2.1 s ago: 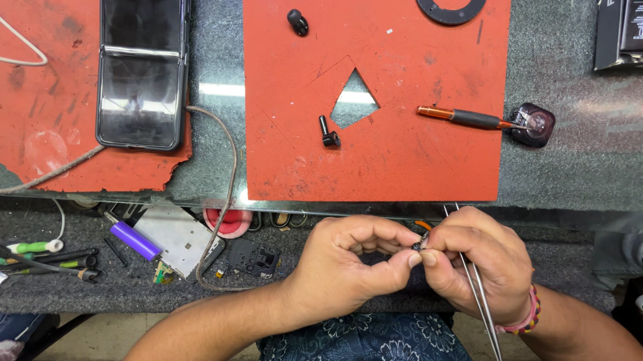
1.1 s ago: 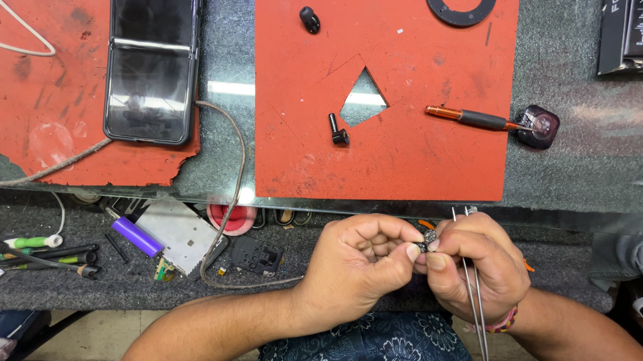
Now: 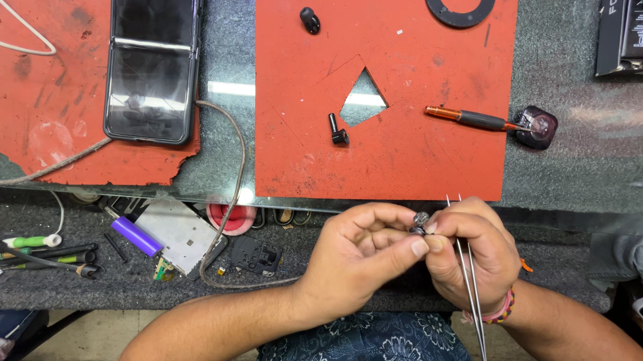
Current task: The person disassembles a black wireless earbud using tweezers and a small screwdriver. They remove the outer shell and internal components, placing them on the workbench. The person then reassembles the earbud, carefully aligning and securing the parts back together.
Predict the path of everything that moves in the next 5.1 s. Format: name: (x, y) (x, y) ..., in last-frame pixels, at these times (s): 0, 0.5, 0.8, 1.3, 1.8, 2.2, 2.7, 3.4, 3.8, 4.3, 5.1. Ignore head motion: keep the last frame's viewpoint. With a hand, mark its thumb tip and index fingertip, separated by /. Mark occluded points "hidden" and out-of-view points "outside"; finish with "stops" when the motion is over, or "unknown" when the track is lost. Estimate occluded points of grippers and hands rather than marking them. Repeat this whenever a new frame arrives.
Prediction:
small black earbud inner assembly with circuit board: (419, 225) (417, 230) (421, 228) (423, 227) (424, 232) (427, 232) (422, 233) (427, 243) (430, 239) stops
long metal tweezers: (469, 278) (478, 278) (479, 275) (481, 275) (484, 275) (487, 275) (502, 273) (490, 277) (495, 278) (506, 276) (504, 277)
left hand: (409, 245)/(417, 225) (411, 245)/(424, 236) (412, 245)/(421, 219) (412, 247)/(419, 228) (409, 248)/(417, 229) (408, 245)/(422, 229) (412, 257)/(417, 235) (415, 260)/(426, 242) (412, 257)/(425, 241) (410, 256)/(424, 237) (411, 254)/(420, 233)
right hand: (428, 237)/(439, 227) (437, 237)/(436, 230) (432, 236)/(437, 228) (434, 241)/(436, 231) (438, 241)/(436, 232) (442, 241)/(440, 233) (452, 251)/(443, 221) (435, 245)/(438, 239) (438, 243)/(439, 241) (441, 239)/(440, 238) (445, 247)/(444, 226)

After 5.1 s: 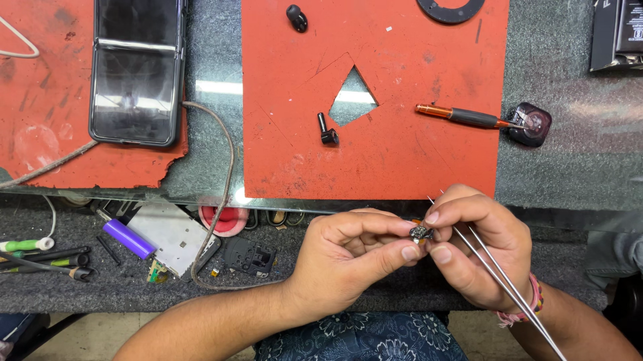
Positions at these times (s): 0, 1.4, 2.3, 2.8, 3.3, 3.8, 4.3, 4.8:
long metal tweezers: (497, 274) (481, 275) (486, 276) (521, 277) (495, 274) (497, 275) (502, 274) (509, 276)
left hand: (403, 252)/(412, 231) (399, 243)/(412, 226) (406, 245)/(400, 210) (403, 246)/(407, 224) (402, 261)/(422, 240) (402, 262)/(421, 237) (402, 249)/(418, 229) (400, 245)/(416, 229)
right hand: (438, 245)/(436, 223) (423, 246)/(433, 229) (422, 240)/(429, 226) (440, 234)/(430, 224) (421, 243)/(418, 225) stops

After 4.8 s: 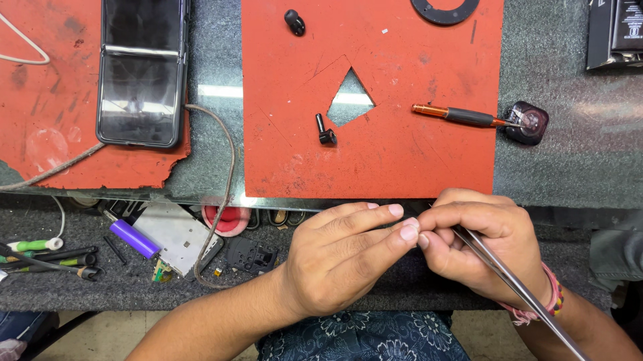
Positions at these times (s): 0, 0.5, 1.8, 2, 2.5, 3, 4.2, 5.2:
small black earbud inner assembly with circuit board: hidden hidden hidden (408, 222) (409, 224) (410, 220) (417, 235) (409, 228)
long metal tweezers: (506, 276) (508, 272) (487, 275) (486, 274) (489, 274) (490, 273) (484, 272) (480, 273)
right hand: (421, 240)/(419, 228) (422, 235)/(421, 228) (417, 236)/(421, 226) (418, 235)/(420, 226) (420, 235)/(421, 220) (417, 230)/(421, 216) (424, 237)/(434, 225) (420, 234)/(427, 225)

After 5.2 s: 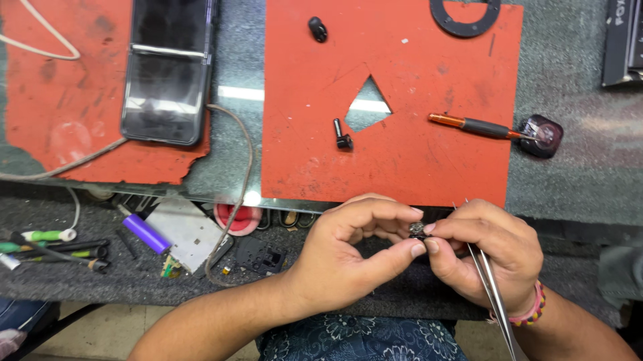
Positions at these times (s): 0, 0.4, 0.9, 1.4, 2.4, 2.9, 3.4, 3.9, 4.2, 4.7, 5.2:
long metal tweezers: (487, 278) (482, 286) (484, 281) (494, 285) (489, 284) (490, 286) (495, 279) (533, 294) (492, 300) (476, 292) (477, 294)
left hand: (411, 251)/(417, 218) (408, 250)/(411, 210) (401, 246)/(403, 194) (399, 238)/(400, 182) (401, 241)/(394, 181) (396, 232)/(402, 195) (402, 240)/(421, 221) (400, 231)/(418, 221) (401, 231)/(415, 225) (402, 242)/(410, 221) (406, 252)/(416, 228)
right hand: (428, 237)/(435, 229) (424, 240)/(432, 228) (427, 235)/(435, 228) (430, 235)/(438, 231) (428, 242)/(438, 236) (434, 244)/(453, 232) (441, 230)/(448, 217) (501, 263)/(504, 254) (447, 278)/(479, 280) (432, 268)/(461, 269) (436, 278)/(464, 275)

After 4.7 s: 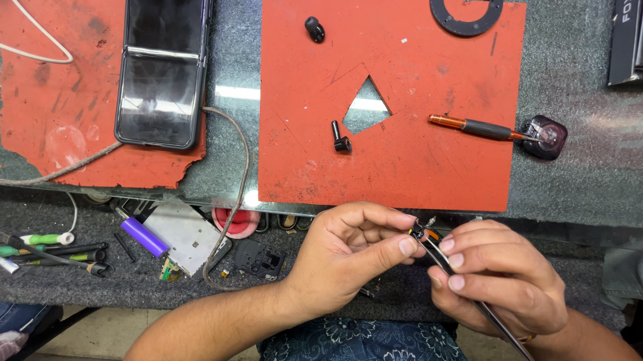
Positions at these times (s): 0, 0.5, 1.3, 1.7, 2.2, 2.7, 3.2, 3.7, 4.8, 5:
small black earbud inner assembly with circuit board: (419, 230) (421, 235) (427, 228) (424, 227) (422, 226) (417, 228) (417, 231) (415, 232) (415, 239) (420, 243)
long metal tweezers: (474, 298) (476, 300) (476, 297) (476, 295) (472, 299) (461, 301) (468, 302) (478, 300) (511, 287) (513, 286)
left hand: (401, 246)/(409, 225) (404, 256)/(415, 232) (404, 245)/(418, 235) (402, 241)/(419, 237) (404, 245)/(420, 240) (406, 249)/(421, 240) (409, 257)/(414, 240) (407, 256)/(405, 235) (403, 250)/(399, 233) (405, 250)/(401, 237)
right hand: (431, 273)/(459, 274) (435, 282)/(462, 280) (433, 276)/(458, 275) (431, 273)/(457, 274) (425, 272)/(454, 275) (416, 270)/(440, 279) (425, 276)/(442, 282) (424, 275)/(447, 272) (455, 265)/(473, 261) (459, 250)/(451, 236)

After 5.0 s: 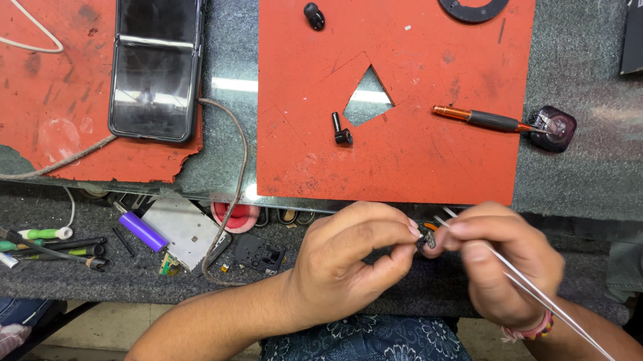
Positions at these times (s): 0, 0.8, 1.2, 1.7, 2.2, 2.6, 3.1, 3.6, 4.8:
small black earbud inner assembly with circuit board: (426, 240) (430, 259) (434, 259) (431, 261) (425, 253) (425, 251) (426, 250) (433, 247) (432, 212)
long metal tweezers: (522, 284) (487, 287) (479, 287) (471, 288) (473, 282) (473, 283) (465, 281) (486, 284) (518, 279)
left hand: (410, 246)/(407, 234) (417, 262)/(420, 253) (415, 262)/(422, 250) (422, 268)/(420, 255) (414, 256)/(412, 242) (414, 258)/(414, 245) (411, 258)/(409, 242) (410, 254)/(419, 243) (404, 249)/(429, 227)
right hand: (466, 246)/(458, 231) (434, 251)/(446, 240) (431, 250)/(447, 242) (431, 253)/(448, 247) (428, 251)/(443, 241) (422, 251)/(443, 238) (423, 249)/(440, 241) (434, 249)/(443, 240) (437, 239)/(444, 216)

